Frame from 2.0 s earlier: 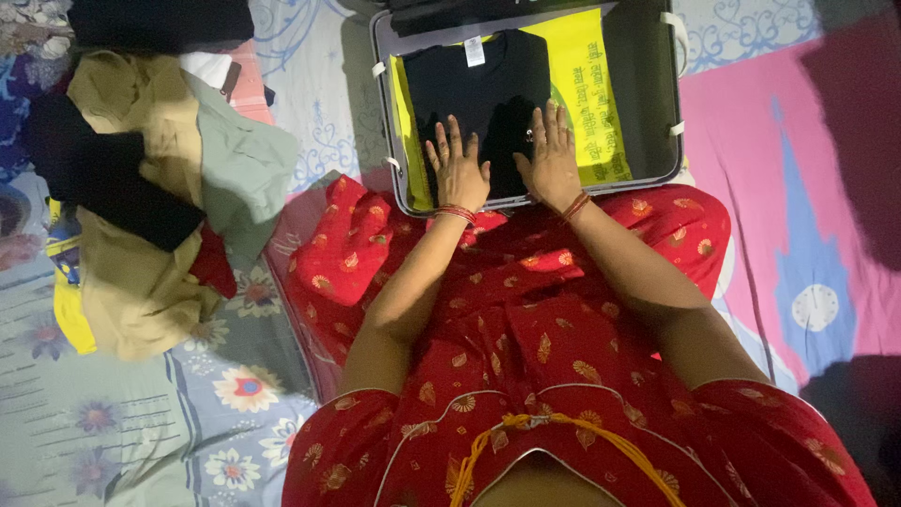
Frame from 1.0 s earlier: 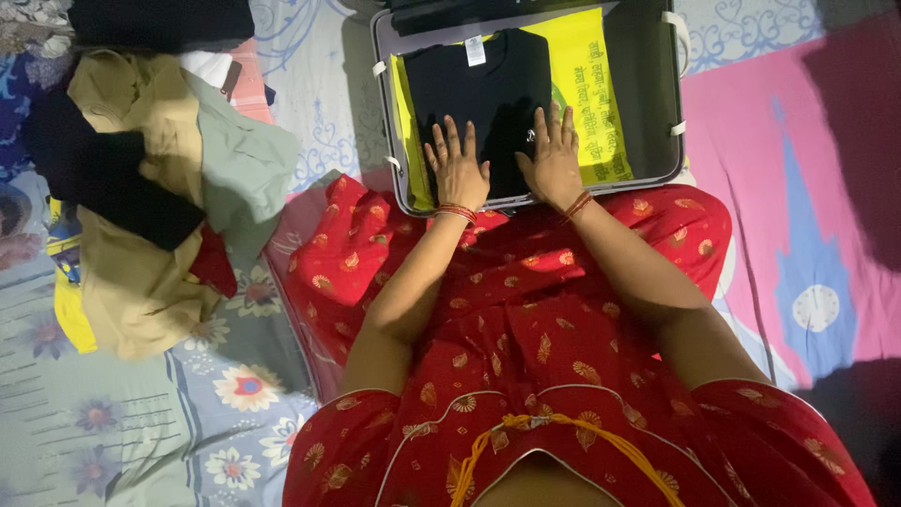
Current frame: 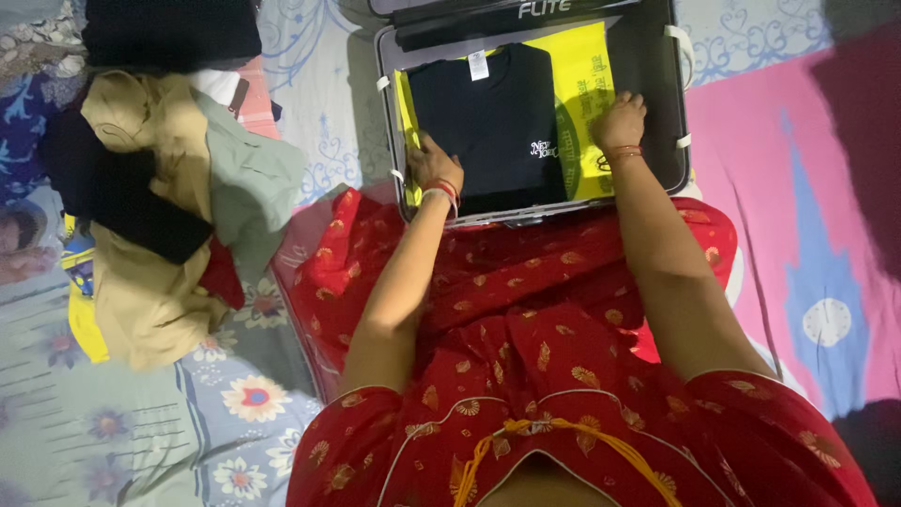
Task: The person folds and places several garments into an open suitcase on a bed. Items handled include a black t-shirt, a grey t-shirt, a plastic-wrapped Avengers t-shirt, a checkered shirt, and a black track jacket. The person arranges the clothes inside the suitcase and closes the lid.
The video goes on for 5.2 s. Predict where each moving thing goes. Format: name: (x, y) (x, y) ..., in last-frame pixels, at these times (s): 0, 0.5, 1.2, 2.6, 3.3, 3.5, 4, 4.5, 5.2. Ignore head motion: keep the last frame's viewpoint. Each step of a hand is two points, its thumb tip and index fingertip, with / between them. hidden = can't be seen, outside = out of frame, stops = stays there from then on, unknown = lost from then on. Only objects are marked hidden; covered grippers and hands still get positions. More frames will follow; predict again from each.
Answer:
black New York t-shirt: (486, 127) (481, 128) (474, 124) (472, 132) (469, 133) (470, 135) (467, 139) (460, 141) (458, 146)
yellow printed bag: (580, 110) (576, 112) (575, 107) (556, 126) stops
left hand: (454, 157)/(416, 130) (428, 137)/(407, 120) (438, 156)/(407, 108) (497, 220)/(475, 141) (494, 203)/(452, 131) (494, 203)/(457, 134) (497, 203)/(458, 135) (492, 203)/(483, 184) (450, 152)/(427, 116)
right hand: (597, 118)/(628, 90) (595, 108)/(615, 105) (582, 108)/(586, 85) (489, 135)/(504, 77) (485, 107)/(488, 64) (473, 92)/(486, 49) (471, 143)/(470, 102) (485, 203)/(484, 166) (538, 148)/(555, 107)

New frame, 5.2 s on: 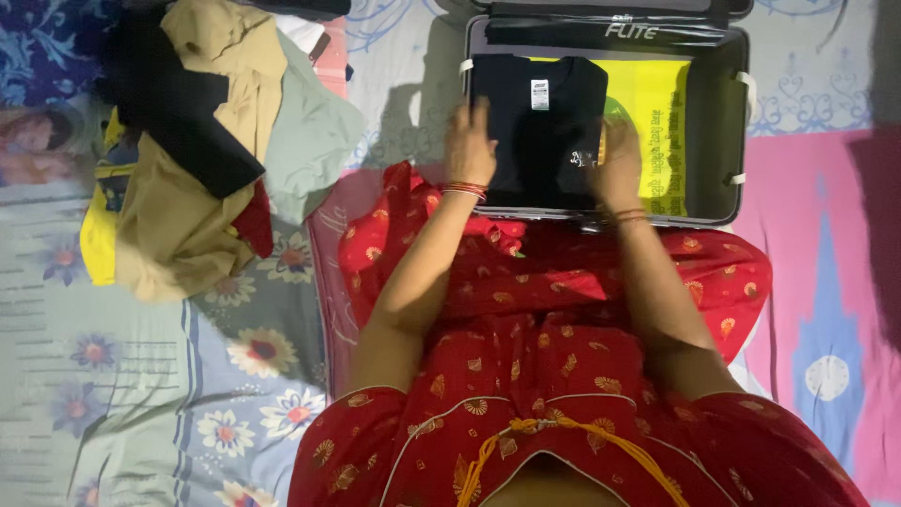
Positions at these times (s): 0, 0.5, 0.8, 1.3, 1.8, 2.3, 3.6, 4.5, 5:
plain black folded garment: (303, 7) (303, 7) (303, 7) (303, 7) (303, 7) outside (356, 40) (369, 49) (521, 23)
left hand: (495, 143)/(481, 101) (463, 134)/(446, 124) (459, 133)/(439, 120) (482, 109)/(460, 75) (409, 73)/(389, 55) (377, 79)/(347, 62) (377, 127)/(346, 123) (334, 57)/(328, 48) (432, 16)/(441, 3)
right hand: (582, 154)/(608, 117) (732, 120)/(740, 115) (732, 115)/(739, 105) (603, 84)/(618, 55) (412, 65)/(414, 51) outside (426, 86)/(438, 49) (425, 34)/(432, 23) unknown

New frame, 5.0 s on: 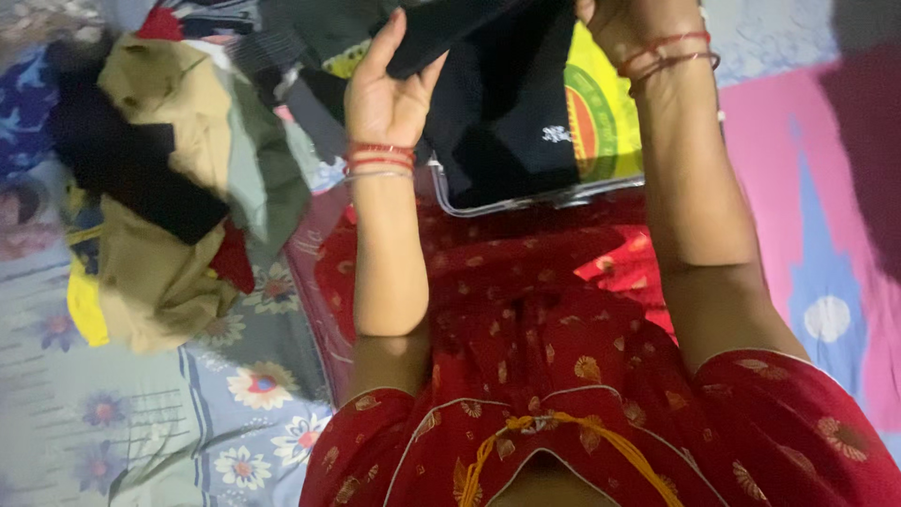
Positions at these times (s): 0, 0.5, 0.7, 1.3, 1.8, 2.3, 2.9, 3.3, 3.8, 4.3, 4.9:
grey hard-shell suitcase: (570, 96) (570, 96) (570, 96) (570, 96) (570, 96) (570, 96) (570, 96) (570, 96) (608, 61) (622, 74) (600, 34)
plain black folded garment: (472, 21) outside (620, 37) (588, 79) (587, 83) (589, 77) (599, 60) (624, 38) outside stops
left hand: (390, 31)/(398, 16) outside (552, 73)/(548, 64) (545, 170)/(554, 157) (531, 107)/(524, 107) (525, 59)/(484, 43) (537, 49)/(497, 16) (586, 167)/(597, 109) (595, 161)/(591, 132) (606, 157)/(608, 136) (561, 165)/(575, 152)

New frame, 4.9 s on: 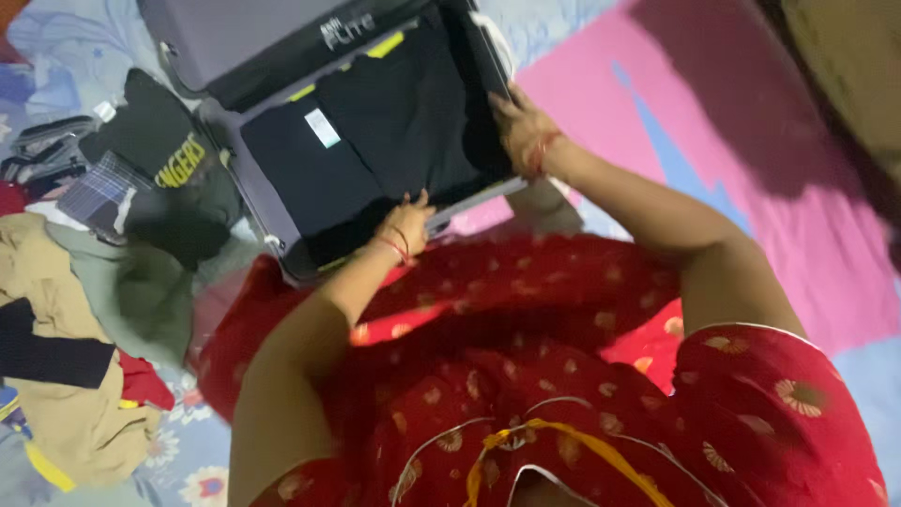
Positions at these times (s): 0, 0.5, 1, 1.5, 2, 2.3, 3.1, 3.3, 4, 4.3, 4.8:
grey hard-shell suitcase: (372, 138) (402, 126) (440, 129) (446, 153) (432, 160) (400, 177) stops
plain black folded garment: (405, 118) (405, 118) (405, 118) (405, 118) (405, 118) (405, 118) (418, 159) (442, 142) (448, 154) (446, 170) (448, 166)
left hand: (423, 231)/(433, 213) (462, 234)/(477, 205) (457, 214)/(449, 205) (465, 225)/(460, 221) (468, 252)/(459, 247) (364, 192)/(329, 176) (378, 158)/(356, 134) (413, 123)/(372, 122) (453, 147)/(417, 113) (463, 192)/(424, 138) (464, 235)/(432, 171)
right hand: (524, 168)/(518, 139) (549, 157)/(534, 133) (504, 201)/(485, 183) (532, 204)/(497, 195) (514, 235)/(491, 228) (526, 129)/(536, 93) (499, 75)/(498, 60) (490, 67)/(505, 54) (458, 96)/(473, 61) (441, 128)/(468, 80) (429, 148)/(444, 100)

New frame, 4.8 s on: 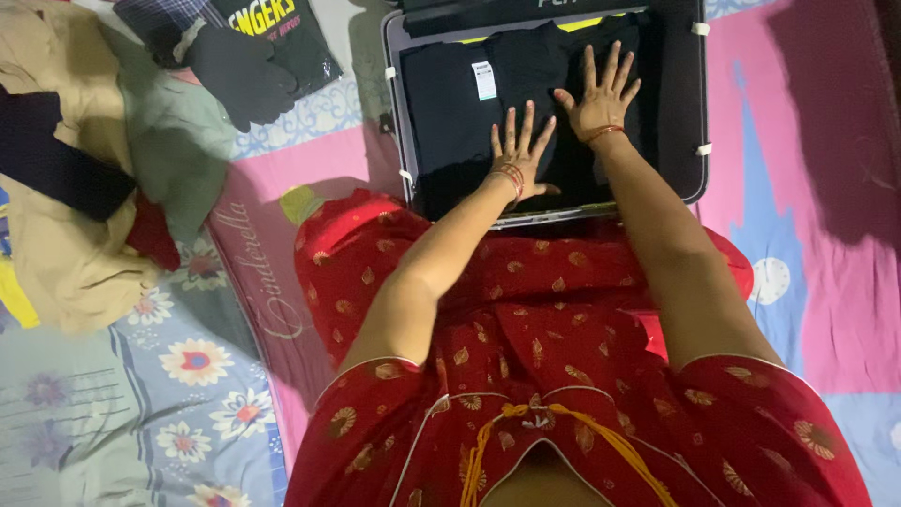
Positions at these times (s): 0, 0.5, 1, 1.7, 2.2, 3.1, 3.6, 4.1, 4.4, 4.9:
plain black folded garment: (577, 115) (579, 114) (575, 115) (577, 124) (561, 126) (580, 130) stops
grey gloves: (242, 76) (242, 76) (242, 76) (242, 76) (242, 76) (242, 76) (255, 71) (253, 61) (303, 76) (513, 130)
left hand: (556, 192)/(551, 116) (498, 183)/(472, 108) (498, 181)/(464, 109) (499, 184)/(464, 109) (512, 180)/(484, 105) (462, 117)/(452, 109) (305, 95)/(289, 86) (269, 115)/(261, 104) (263, 91)/(248, 78) (481, 154)/(483, 89)
right hand: (552, 91)/(588, 45) (500, 132)/(508, 80) (507, 87)/(506, 59) (498, 75)/(497, 41) (624, 49)/(636, 21) (467, 80)/(460, 62) (311, 92)/(316, 73) (272, 100)/(282, 79) (314, 73)/(309, 55) (507, 90)/(484, 83)

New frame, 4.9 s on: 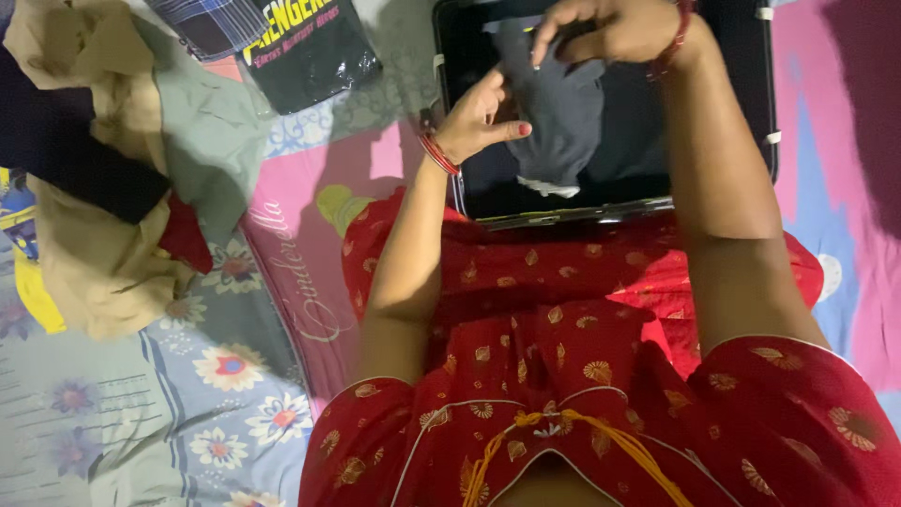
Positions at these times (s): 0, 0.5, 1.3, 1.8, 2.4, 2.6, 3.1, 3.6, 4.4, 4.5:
grey gloves: (556, 110) (538, 162) (534, 162) (535, 162) (524, 163) (521, 169) (518, 170) (512, 173) (517, 163) (517, 163)
left hand: (529, 131)/(531, 64) (546, 155)/(553, 129) (492, 162)/(523, 112) (513, 155)/(522, 116) (491, 158)/(523, 116) (499, 162)/(513, 139) (498, 191)/(516, 143) (514, 150)/(515, 118) (377, 62)/(362, 41) (374, 61)/(358, 41)
right hand: (558, 63)/(534, 56) (583, 133)/(552, 73) (561, 164)/(553, 133) (558, 163)/(556, 137) (538, 171)/(535, 117) (538, 185)/(527, 129) (529, 195)/(521, 137) (529, 202)/(520, 134) (370, 49)/(384, 15) (366, 46)/(385, 17)

